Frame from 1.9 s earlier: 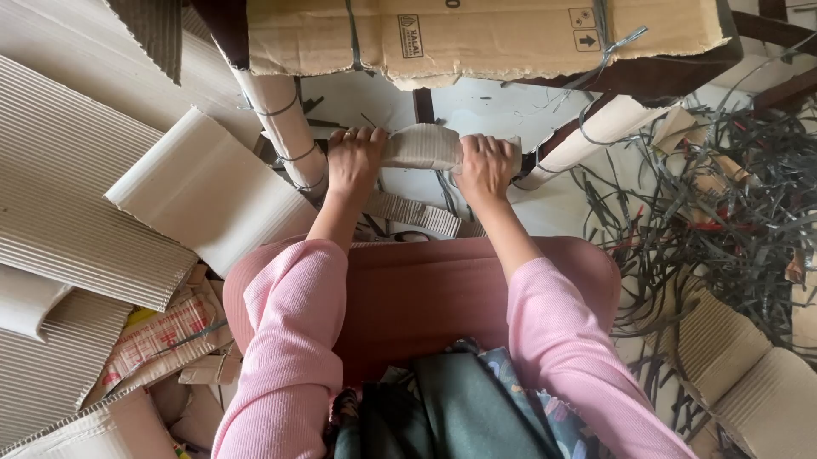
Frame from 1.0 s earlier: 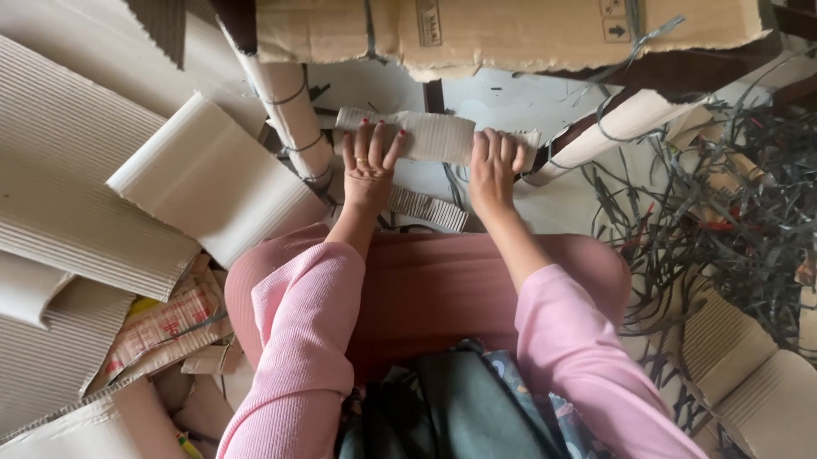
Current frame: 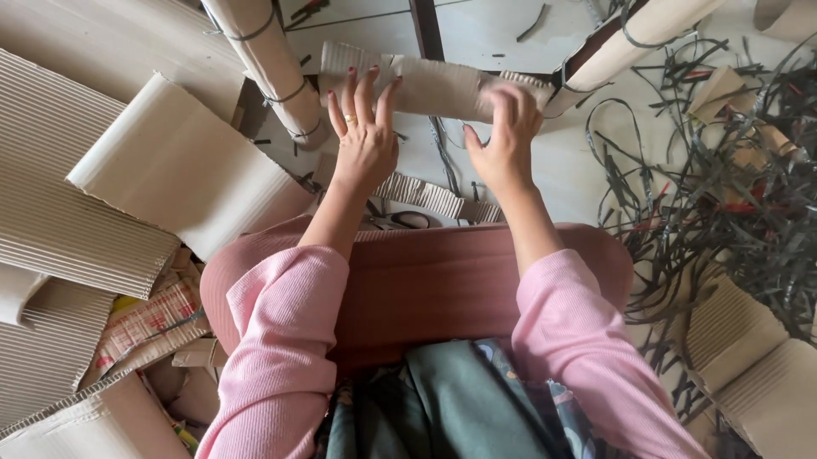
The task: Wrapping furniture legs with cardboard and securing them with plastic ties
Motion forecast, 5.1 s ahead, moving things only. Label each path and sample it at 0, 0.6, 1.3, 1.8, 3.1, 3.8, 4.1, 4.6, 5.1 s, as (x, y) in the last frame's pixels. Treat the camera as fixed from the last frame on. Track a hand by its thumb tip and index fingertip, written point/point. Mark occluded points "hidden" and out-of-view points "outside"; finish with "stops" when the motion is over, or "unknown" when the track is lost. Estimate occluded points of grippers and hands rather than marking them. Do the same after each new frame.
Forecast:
corrugated cardboard wrapping piece: (434, 88) (435, 126) (433, 167) (432, 109) (436, 78) (434, 88) (432, 84) stops
dark plastic tie: (444, 154) (444, 154) (444, 154) (444, 154) (444, 154) (444, 154) (444, 154) (429, 143) (428, 140)
left hand: (379, 139)/(393, 79) (383, 146)/(404, 99) (382, 192)/(399, 118) (388, 133)/(388, 85) (386, 102)/(399, 73) (385, 120)/(403, 103) (386, 115)/(397, 113) (379, 116)/(389, 83) (379, 93)/(391, 67)
right hand: (469, 129)/(485, 101) (479, 143)/(474, 122) (499, 163)/(486, 162) (492, 105)/(489, 103) (465, 170)/(461, 166) (472, 161)/(472, 156) (445, 178)/(467, 176) (450, 167)/(445, 166) (475, 157)/(472, 153)

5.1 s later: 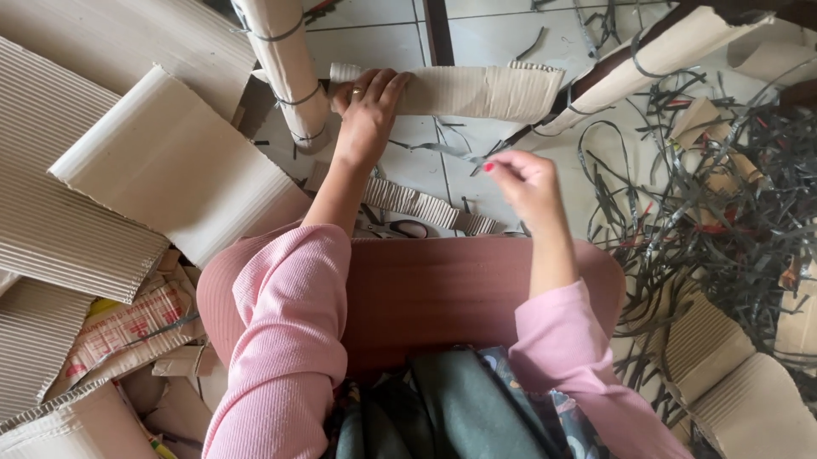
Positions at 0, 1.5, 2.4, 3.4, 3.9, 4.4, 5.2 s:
dark plastic tie: (440, 149) (420, 114) (430, 119) (419, 116) (404, 94) (391, 109) (374, 144)
left hand: (391, 100)/(405, 75) (380, 98)/(421, 68) (429, 108)/(406, 84) (438, 118)/(393, 103) (434, 105)/(390, 113) (429, 129)/(409, 91) (361, 167)/(375, 127)
right hand: (486, 169)/(483, 165) (447, 162)/(439, 155) (451, 149)/(453, 150) (433, 160)/(434, 159) (428, 125)/(420, 117) (404, 125)/(408, 87) (402, 110)/(400, 79)

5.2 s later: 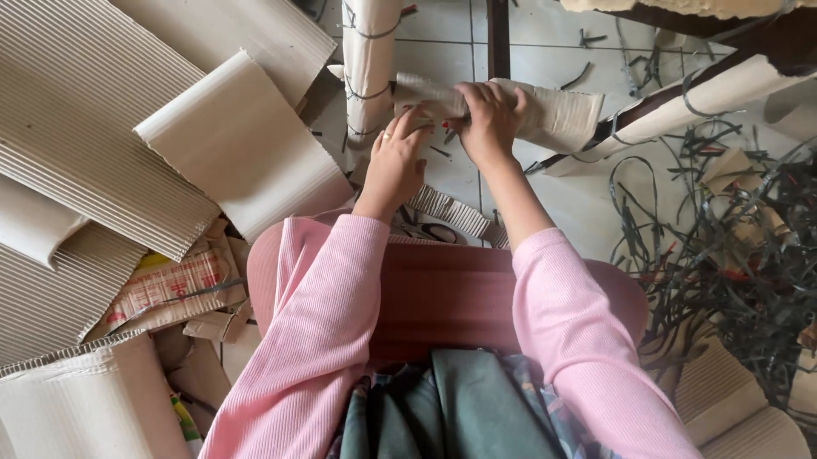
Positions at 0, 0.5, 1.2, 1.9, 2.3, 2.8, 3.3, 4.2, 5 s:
dark plastic tie: (451, 133) (450, 136) (460, 129) (458, 99) (459, 101) (454, 106) stops
left hand: (410, 163)/(430, 128) (448, 149)/(431, 119) (443, 167)/(445, 170) (454, 138)/(459, 131) (441, 141)/(453, 80) (439, 123)/(444, 93) (458, 129)/(444, 99) (488, 108)/(434, 114) (463, 92)/(442, 104)
right hand: (453, 118)/(457, 89) (452, 118)/(460, 90) (445, 135)/(449, 90) (467, 121)/(458, 125) (473, 117)/(458, 120) (460, 124)/(457, 86) (434, 158)/(454, 91) (433, 161)/(455, 119) (410, 142)/(426, 135)

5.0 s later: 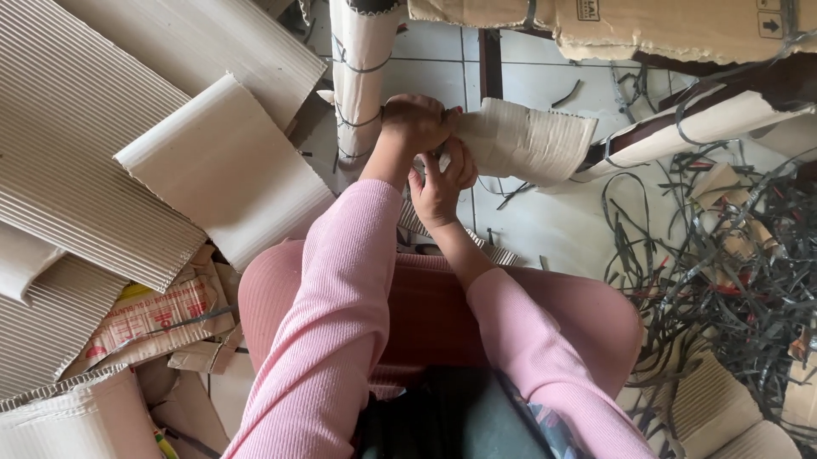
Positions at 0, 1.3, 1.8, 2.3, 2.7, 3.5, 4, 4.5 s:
corrugated cardboard wrapping piece: (488, 138) (494, 128) (492, 130) (496, 125) (495, 122) (493, 123) stops
dark plastic tie: (446, 121) (453, 131) (462, 135) (463, 135) (464, 138) (469, 145) (459, 132) (455, 131)
left hand: (458, 112)/(436, 122) (447, 134)/(464, 116) (454, 129)/(463, 125) (456, 135)/(459, 127) (456, 134)/(460, 131) (458, 139)/(461, 132) (458, 141)/(456, 135) (452, 135)/(455, 131)
right hand: (406, 161)/(422, 154) (444, 140)/(444, 146) (437, 155)/(446, 158) (450, 142)/(459, 140) (470, 136)/(473, 136) (478, 127)/(484, 127) (466, 126)/(468, 125) (454, 143)/(451, 145)

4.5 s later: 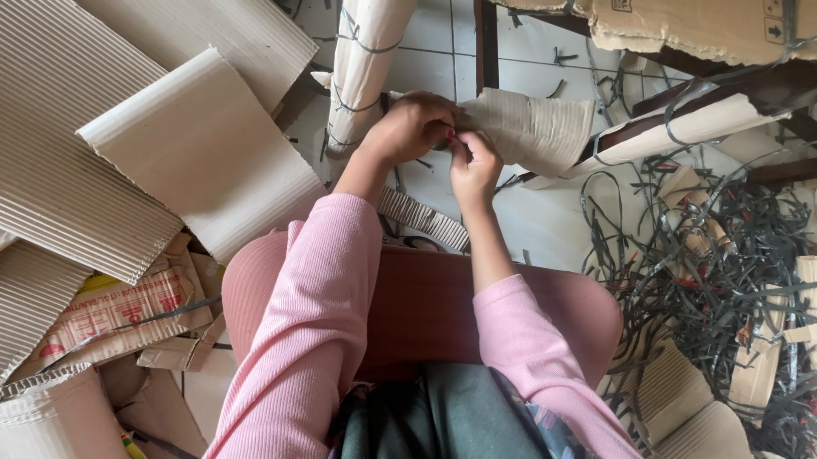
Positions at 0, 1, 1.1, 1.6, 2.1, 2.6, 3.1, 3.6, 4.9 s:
dark plastic tie: (456, 125) (439, 135) (442, 134) (454, 128) (446, 141) (434, 130) (433, 127) (435, 115) (443, 116)
left hand: (453, 129)/(456, 125) (432, 102)/(438, 110) (423, 110)/(440, 112) (439, 87)/(444, 98) (437, 117)/(449, 115) (410, 102)/(423, 114) (423, 109)/(432, 106) (418, 131)/(431, 121) (434, 132)/(435, 129)
right hand: (453, 138)/(451, 140) (441, 168)/(438, 163) (449, 167)/(441, 162) (434, 182)/(432, 186) (449, 183)/(440, 187) (447, 167)/(435, 170) (433, 143)/(428, 147) (434, 135)/(425, 141) (444, 129)/(442, 123)

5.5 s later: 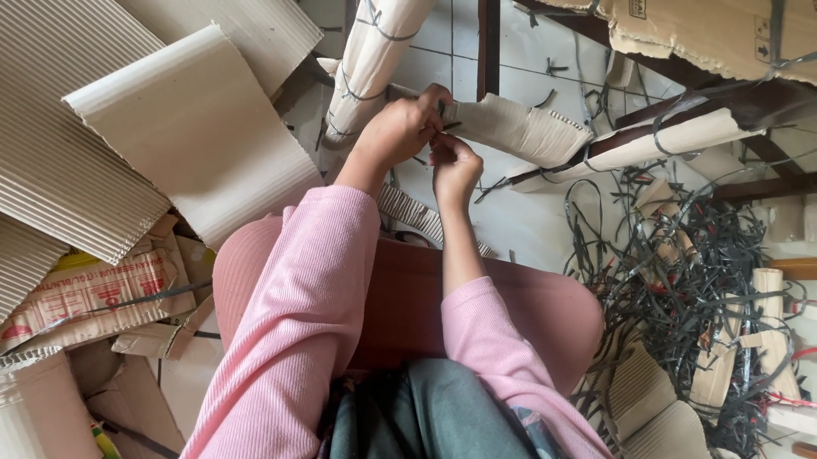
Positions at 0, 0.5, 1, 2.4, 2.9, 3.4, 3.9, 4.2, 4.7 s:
dark plastic tie: (449, 122) (440, 119) (436, 118) (434, 131) (437, 126) (434, 122) stops
black scissors: (403, 236) (403, 236) (403, 236) (391, 216) (394, 223) (412, 219) (457, 209) (459, 185) (454, 227)
left hand: (422, 131)/(443, 107) (433, 134)/(436, 127) (424, 95)/(430, 95) (424, 164)/(433, 169) (414, 145)/(425, 160) (408, 157)/(417, 156) (419, 157)/(417, 169) (418, 164)/(418, 175) (406, 173)/(415, 180)
right hand: (439, 144)/(432, 139) (438, 152)/(437, 138) (433, 146)/(446, 151) (391, 215)/(399, 209) (394, 242)/(409, 240) (427, 234)/(432, 217) (466, 227)/(446, 227) (475, 190)/(457, 216) (442, 230)/(448, 240)

